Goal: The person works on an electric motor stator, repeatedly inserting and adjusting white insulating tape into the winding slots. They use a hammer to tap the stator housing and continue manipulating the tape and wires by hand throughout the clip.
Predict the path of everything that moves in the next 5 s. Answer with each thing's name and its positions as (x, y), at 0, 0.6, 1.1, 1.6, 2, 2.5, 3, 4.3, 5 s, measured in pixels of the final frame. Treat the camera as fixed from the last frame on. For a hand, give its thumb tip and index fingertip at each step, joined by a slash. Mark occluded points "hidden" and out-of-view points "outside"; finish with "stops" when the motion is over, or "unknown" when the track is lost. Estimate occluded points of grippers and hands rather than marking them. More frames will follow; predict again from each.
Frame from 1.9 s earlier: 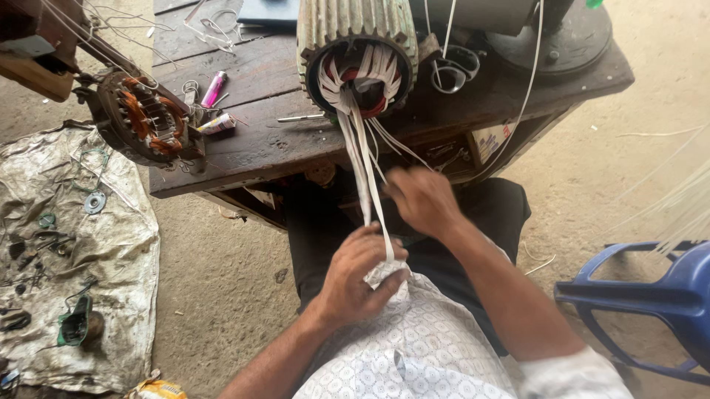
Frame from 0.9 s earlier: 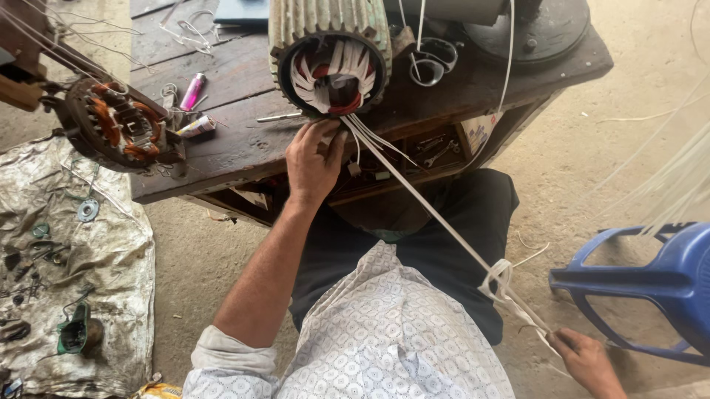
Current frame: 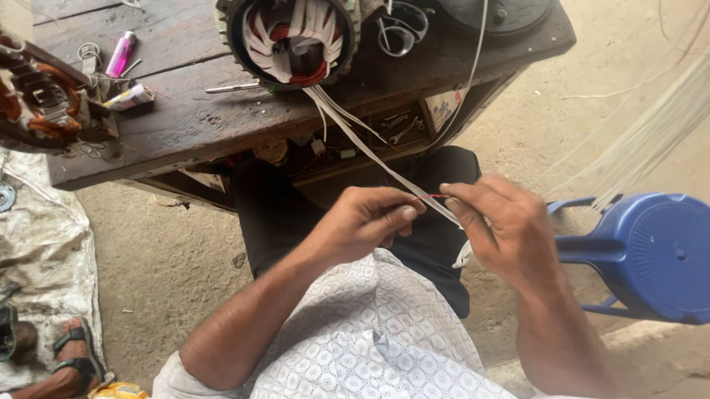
white insulating tape: (405, 184) (361, 183) (342, 169) (314, 136) (308, 117) (326, 119) (321, 109) (401, 147) (341, 182)
twisted copper wire needle: (435, 196) (351, 145) (338, 112) (324, 78) (314, 87) (338, 101) (328, 83) hidden hidden
left hand: (414, 213)/(424, 210) (318, 166)/(314, 137) (319, 167)/(312, 161) (320, 195)/(319, 188) (314, 184)/(312, 178) (304, 112)/(306, 87) (309, 102)/(311, 90) (313, 136)/(313, 121) (286, 116)/(278, 111)
right hand: (450, 202)/(448, 187) (368, 150)/(374, 151) (314, 69)/(319, 68) (331, 92)/(338, 93) (314, 93)/(320, 90) (345, 117)/(354, 117) (338, 100)/(347, 99) (322, 90)/(317, 74) (321, 63)/(319, 61)

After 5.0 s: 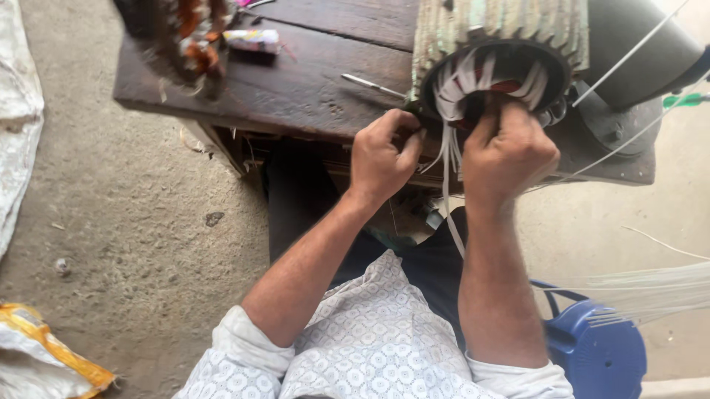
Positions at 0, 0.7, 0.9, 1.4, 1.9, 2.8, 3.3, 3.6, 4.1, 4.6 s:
white insulating tape: (451, 222) (438, 242) (441, 242) (467, 260) (481, 229) (462, 257) (462, 241) (465, 248) (495, 276) (512, 274)
twisted copper wire needle: hidden hidden hidden (502, 152) hidden hidden (483, 259) (472, 290) hidden hidden
left hand: (421, 131)/(415, 121) (417, 132)/(418, 98) (423, 128)/(421, 92) (432, 168)/(435, 163) (410, 272)/(432, 255) (468, 362)/(470, 356) (430, 160)/(426, 158) (458, 152)/(467, 124) (460, 121)/(462, 117) (456, 121)/(470, 104)
right hand: (496, 104)/(497, 102) (475, 96)/(479, 97) (471, 101)/(477, 103) (493, 164)/(506, 144) (425, 273)/(422, 275) (510, 270)/(485, 263) (477, 293)/(458, 297) (475, 321)/(463, 324) (518, 389)/(505, 388) (566, 357)/(541, 377)

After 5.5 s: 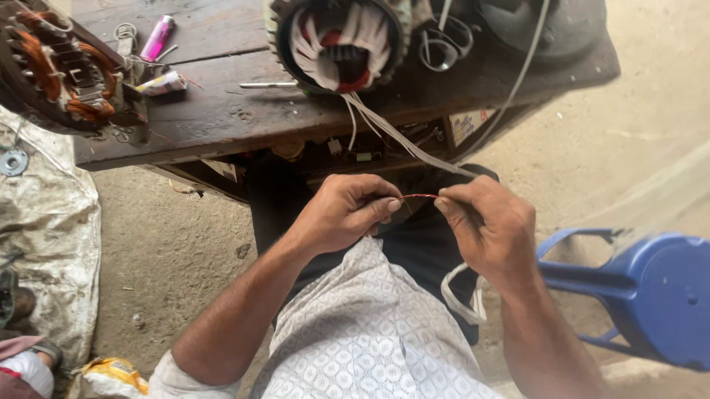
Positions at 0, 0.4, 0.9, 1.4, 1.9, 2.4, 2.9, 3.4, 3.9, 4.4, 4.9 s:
white insulating tape: (444, 165) (401, 152) (384, 138) (372, 135) (414, 212) (444, 303) (498, 189) (504, 182) (501, 181) (496, 177) (497, 177)
twisted copper wire needle: (419, 196) (413, 147) (379, 86) (370, 87) hidden hidden hidden hidden hidden hidden hidden
left hand: (397, 205)/(399, 204) (337, 140)/(343, 140) (355, 107)/(355, 116) (364, 125)/(349, 72) (353, 86)/(341, 62) (345, 89)/(345, 84) (360, 101)/(358, 74) (346, 70)/(340, 74) (335, 108)/(355, 70) (344, 68)/(347, 49) (341, 53)/(335, 51)
right hand: (438, 199)/(447, 194) (421, 154)/(428, 150) (385, 97)/(387, 90) (380, 95)/(372, 81) (370, 72)/(349, 55) (351, 79)/(355, 76) (389, 174)/(389, 142) (407, 102)/(409, 85) (383, 136)/(389, 122) (377, 146)/(383, 135) (383, 106)/(389, 86)

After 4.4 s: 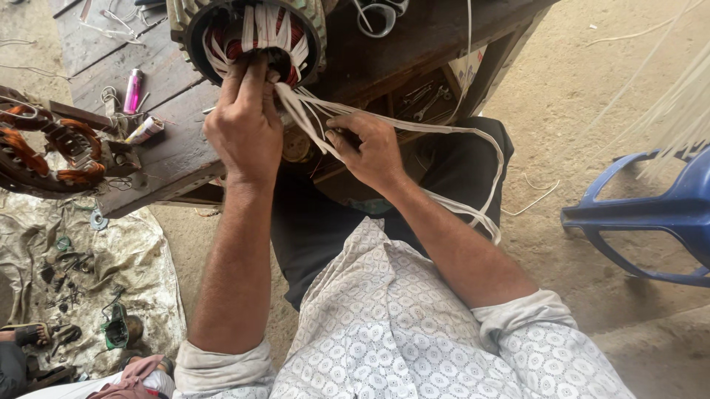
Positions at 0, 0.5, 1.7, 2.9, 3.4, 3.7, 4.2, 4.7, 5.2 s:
white insulating tape: (455, 130) (462, 129) (324, 211) (272, 203) (389, 180) (431, 161) (408, 155) (324, 202) (336, 198)
twisted copper wire needle: hidden hidden (306, 104) hidden hidden hidden (453, 66) (341, 60) hidden
left hand: (263, 74)/(257, 56) (267, 60)/(263, 59) (263, 139)/(302, 145) (281, 228)/(306, 249) (323, 157)/(330, 135) (330, 112)/(342, 117) (418, 166)/(417, 152) (323, 223)/(327, 214) (333, 230)/(336, 222)
right hand: (329, 135)/(331, 122) (318, 96)/(314, 75) (316, 129)/(307, 121) (298, 209)/(300, 196) (456, 250)/(445, 249) (594, 302)/(585, 311) (446, 126)/(436, 125) (331, 86)/(325, 103) (309, 119)/(304, 116)

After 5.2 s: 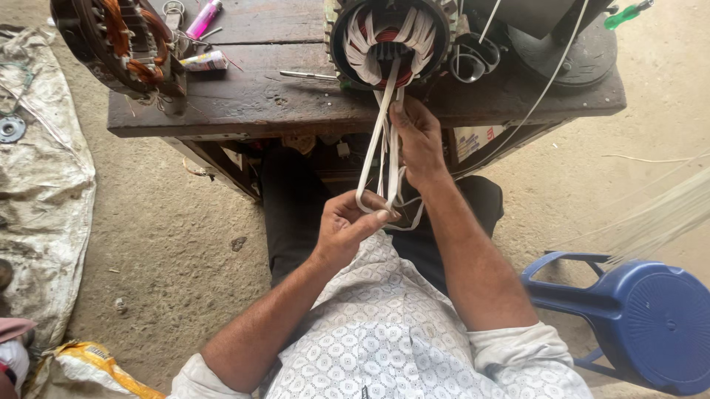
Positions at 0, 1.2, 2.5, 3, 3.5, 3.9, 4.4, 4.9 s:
white insulating tape: (388, 188) (327, 153) (327, 215) (358, 188) (356, 186) (353, 210) (351, 180) (361, 178)
left hand: (383, 216)/(385, 210) (311, 175)/(312, 163) (373, 147)/(383, 128) (374, 114)/(380, 94) (388, 115)/(390, 103) (400, 142)/(398, 114) (376, 100)/(367, 87) (383, 98)/(377, 90)
right hand: (391, 108)/(379, 105) (328, 161)/(317, 164) (327, 256)/(328, 252) (389, 104)/(404, 102) (377, 129)/(375, 125) (381, 135)/(379, 127) (387, 134)/(384, 136) (395, 128)/(393, 129)

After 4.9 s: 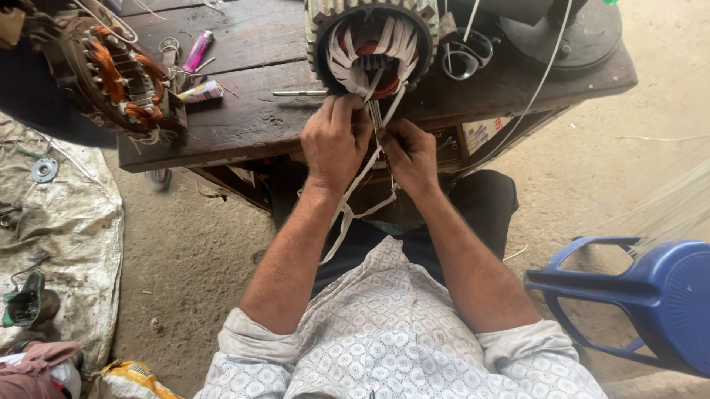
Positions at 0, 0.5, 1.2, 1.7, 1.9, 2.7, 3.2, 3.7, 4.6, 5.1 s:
white insulating tape: (353, 188) (369, 214) (337, 207) (369, 226) (377, 210) (385, 175) stops
twisted copper wire needle: hidden hidden hidden (380, 170) (382, 164) (393, 72) (386, 69) hidden hidden hidden
left hand: (365, 108)/(357, 102) (380, 111)/(373, 108) (369, 96)/(349, 83) (375, 181)/(376, 164) (376, 172)/(375, 165) (377, 138)/(349, 88) (400, 121)/(364, 56) (379, 124)/(355, 69) (377, 67)/(368, 76) (387, 63)/(393, 62)
right hand: (382, 135)/(381, 136) (385, 146)/(381, 139) (347, 159)/(350, 160) (391, 177)/(390, 166) (398, 169)/(398, 159) (399, 77)/(407, 77) (395, 75)/(399, 76) (372, 63)/(370, 56) (411, 153)/(407, 140) (429, 107)/(425, 87)

